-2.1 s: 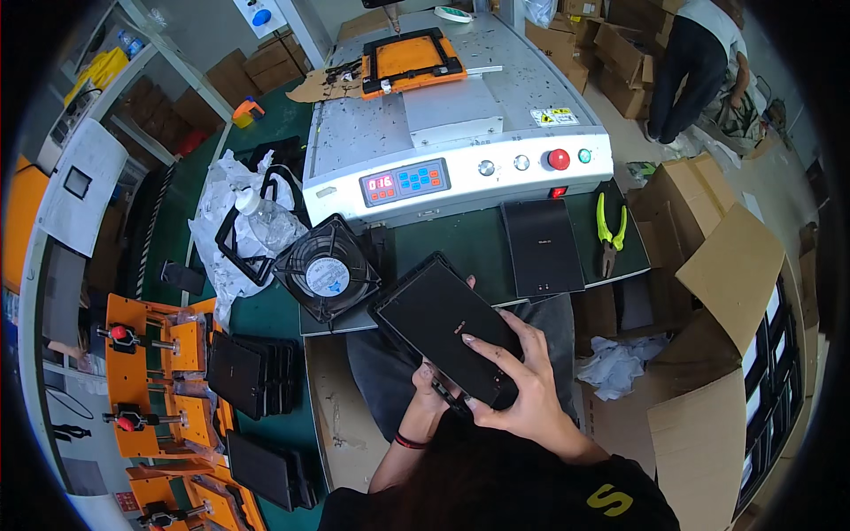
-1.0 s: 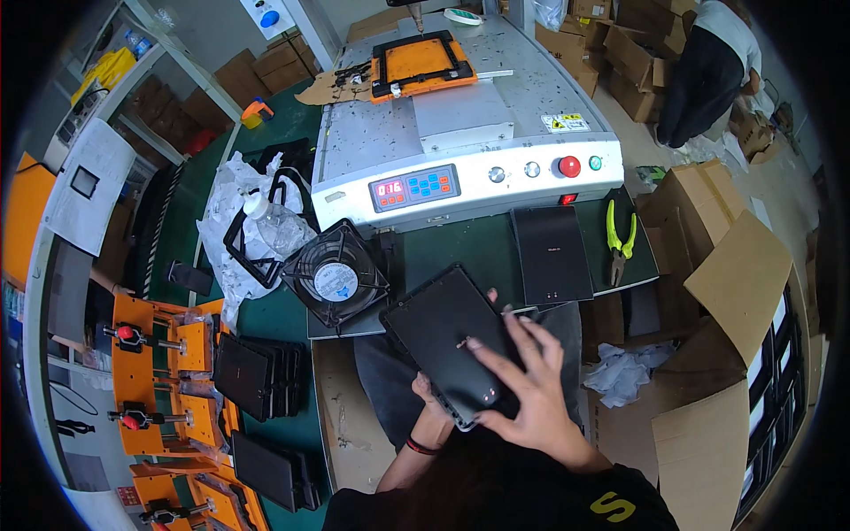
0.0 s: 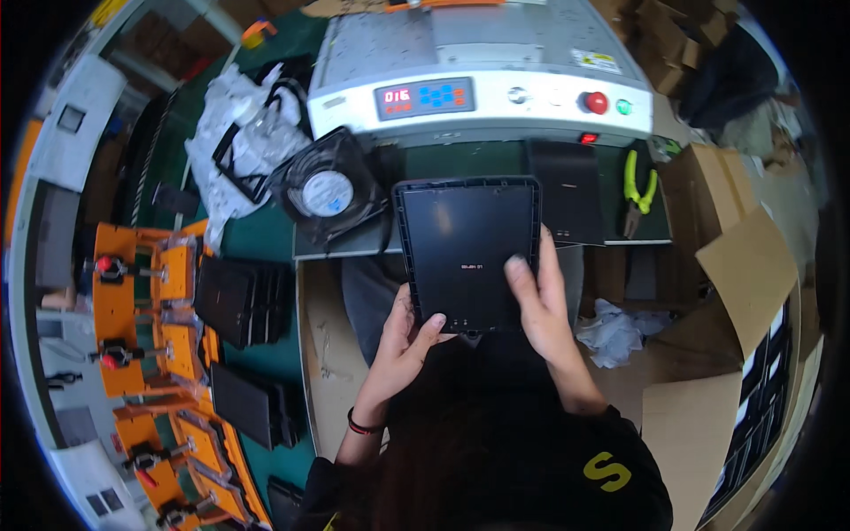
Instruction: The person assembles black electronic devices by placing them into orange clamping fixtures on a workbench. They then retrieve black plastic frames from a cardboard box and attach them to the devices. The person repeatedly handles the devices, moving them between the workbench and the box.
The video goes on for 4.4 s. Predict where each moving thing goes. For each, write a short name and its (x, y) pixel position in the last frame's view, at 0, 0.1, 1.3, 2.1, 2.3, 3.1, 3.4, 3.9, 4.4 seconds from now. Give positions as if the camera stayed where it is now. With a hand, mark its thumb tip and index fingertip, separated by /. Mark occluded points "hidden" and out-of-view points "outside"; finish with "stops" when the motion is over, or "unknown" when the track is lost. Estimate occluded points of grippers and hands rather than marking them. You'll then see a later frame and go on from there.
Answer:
black tablet back cover: (469, 255) (439, 252) (261, 355) (218, 277) (192, 248) (166, 245) (174, 227) (192, 226) (202, 219)
red-handled toggle clamp lever: (105, 265) (105, 265) (105, 265) (105, 265) (97, 254) (57, 260) (73, 265) stops
left hand: (435, 312)/(428, 273) (419, 314)/(410, 278) (223, 370)/(215, 344) (137, 329)/(124, 338) (121, 241)/(98, 231) (54, 238)/(47, 246) (196, 273)/(196, 265) (210, 260)/(212, 260) (202, 269)/(200, 259)
right hand: (506, 267)/(513, 218) (465, 290)/(488, 220) (305, 356)/(274, 301) (273, 308)/(262, 305) (229, 257)/(222, 258) (173, 244)/(175, 251) (184, 239)/(183, 242) (192, 231)/(191, 237) (203, 221)/(201, 230)

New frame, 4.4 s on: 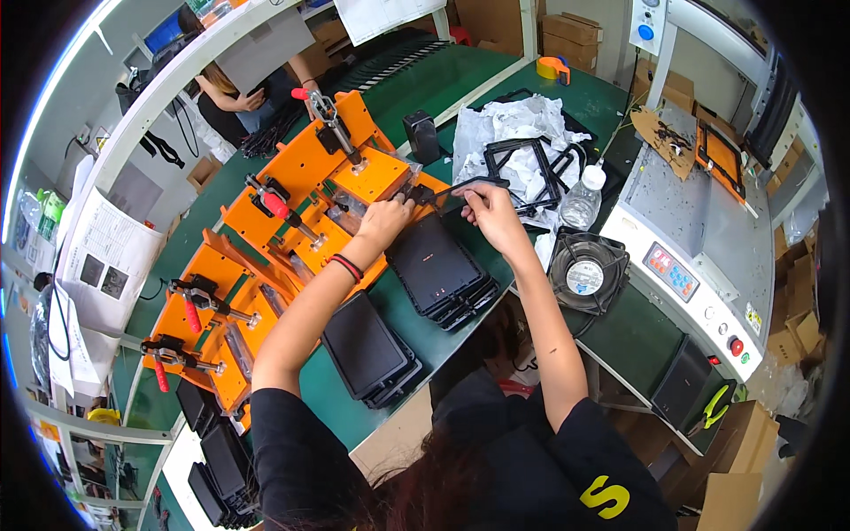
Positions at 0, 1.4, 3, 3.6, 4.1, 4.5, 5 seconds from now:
black tablet back cover: (465, 190) (412, 191) (394, 214) (387, 215) (391, 217) (393, 212) (380, 220)
black tablet back cover: hidden hidden hidden hidden hidden (415, 210) (423, 191)
left hand: (404, 212)/(407, 203) (396, 207)/(391, 209) (354, 212)/(362, 218) (338, 189)/(348, 187) (333, 185)/(355, 183) (339, 183)/(354, 178) (329, 199)/(339, 194)
right hand: (466, 193)/(454, 195) (415, 204)/(408, 208) (411, 204)/(420, 199) (404, 215)/(411, 202) (415, 212)/(419, 202) (416, 204)/(433, 193) (457, 172)/(466, 174)

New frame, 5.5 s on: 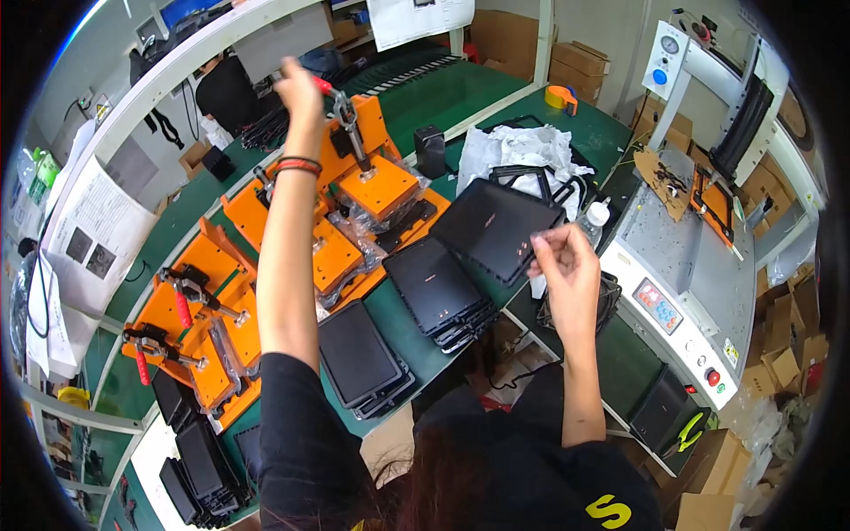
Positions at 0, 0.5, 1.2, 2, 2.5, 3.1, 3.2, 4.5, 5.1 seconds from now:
black tablet back cover: (495, 228) (493, 251) (445, 273) (441, 265) (446, 277) stops
red-handled toggle clamp lever: (319, 85) (382, 131) stops
black plastic frame: hidden hidden hidden hidden hidden hidden hidden (681, 489) (720, 391)
left hand: (296, 56)/(292, 65) (413, 119)/(402, 131) (418, 224)/(408, 227) (373, 198)/(414, 206) (403, 210)/(426, 220) (423, 240)/(421, 212) (441, 264)/(440, 228) (668, 456)/(667, 454) (730, 283)/(715, 233)
right hand: (543, 240)/(546, 244) (534, 266)/(536, 270) (466, 300)/(467, 302) (476, 309)/(475, 291) (469, 334)/(464, 312) (579, 399)/(599, 387) (621, 447)/(638, 442) (665, 530)/(690, 511) (679, 431)/(678, 420)

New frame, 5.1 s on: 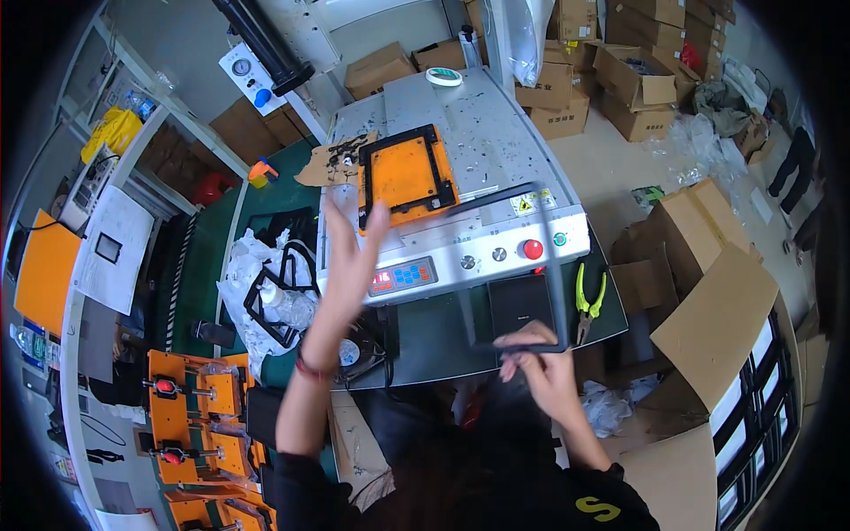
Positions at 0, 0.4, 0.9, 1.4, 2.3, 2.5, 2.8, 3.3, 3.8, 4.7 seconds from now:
black plastic frame: (405, 174) (398, 165) (240, 373) (267, 367) (442, 349) (449, 371) (426, 389) (385, 396) (394, 373) (390, 370)
black tablet back panel: (521, 308) (521, 308) (521, 308) (521, 308) (521, 308) (521, 308) (521, 308) (519, 322) (464, 349) (402, 367)
black plastic frame: (511, 272) (580, 144) (405, 175) (409, 172) (396, 150) stops
left hand: (383, 205)/(343, 183) (426, 148)/(346, 138) (264, 391)/(197, 365) (293, 401)/(223, 359) (447, 391)/(395, 310) (436, 430)/(405, 335) (353, 399)/(461, 394) (328, 405)/(397, 349) (341, 385)/(405, 327) (341, 389)/(400, 322)
right hand: (515, 348)/(502, 342) (555, 225)/(554, 204) (412, 212)/(411, 207) (411, 196)/(405, 181) (500, 318)/(514, 244) (481, 359)/(446, 273) (458, 333)/(368, 328) (501, 363)/(512, 327) (472, 410)/(474, 361) (413, 427)/(402, 382)

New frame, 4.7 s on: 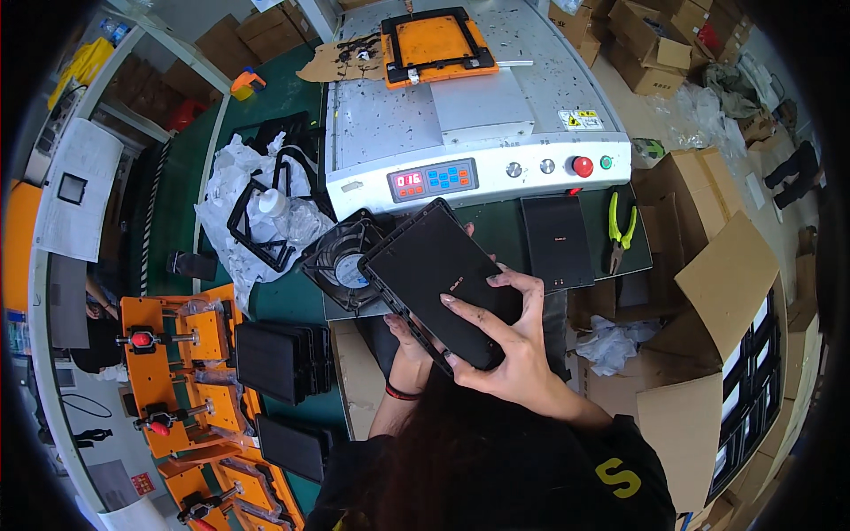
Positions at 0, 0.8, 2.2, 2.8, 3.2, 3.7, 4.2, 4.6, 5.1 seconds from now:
red-handled toggle clamp lever: (159, 427) (159, 427) (159, 427) (98, 405) (111, 404) (120, 430) stops
black plastic frame: (432, 289) (422, 314) (259, 412) (259, 424) (244, 418) (251, 406) (246, 419) hidden hidden
black tablet back panel: (448, 285) (424, 313) (257, 416) (257, 426) (241, 423) (248, 410) (243, 423) hidden hidden
left hand: (375, 316)/(439, 231) (393, 324)/(381, 295) (182, 431)/(167, 458) (95, 396)/(91, 397) (100, 390)/(101, 389) (205, 455)/(207, 461) (215, 431)/(219, 427) (205, 439)/(207, 426) (194, 433)/(191, 415)
right hand: (457, 360)/(452, 303) (466, 308)/(455, 275) (299, 419)/(292, 418) (288, 423)/(284, 426) (247, 415)/(247, 415) (246, 404)/(245, 393) (229, 411)/(235, 408) (238, 403)/(243, 396) (235, 402)/(247, 400)

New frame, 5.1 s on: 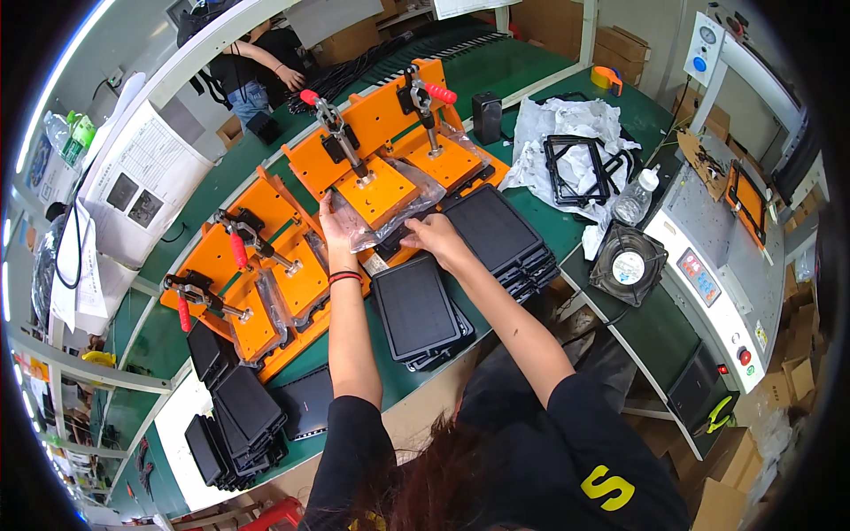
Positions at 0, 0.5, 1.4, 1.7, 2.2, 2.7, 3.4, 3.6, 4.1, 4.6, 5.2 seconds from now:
red-handled toggle clamp lever: (309, 98) (309, 98) (309, 98) (309, 98) (317, 94) (371, 152) (354, 144) stops
black tablet back cover: (397, 239) (450, 243) (423, 297) (426, 303) (423, 309) (423, 309) (423, 309) hidden hidden hidden hidden
left hand: (334, 189)/(349, 180) (328, 227)/(345, 231) (382, 255)/(390, 254) (371, 243)/(371, 239) (288, 76)/(310, 87) (405, 127)/(390, 136) (529, 209)/(527, 201) (656, 365)/(663, 354) (695, 376)/(697, 376) (691, 375)/(691, 380) (694, 359)/(693, 369)
right hand: (412, 220)/(418, 231) (474, 288)/(487, 285) (437, 344)/(456, 347) (443, 357)/(461, 360) (474, 358)/(482, 362) (466, 362)/(474, 366) (544, 370)/(546, 354) (636, 421)/(665, 396) unknown

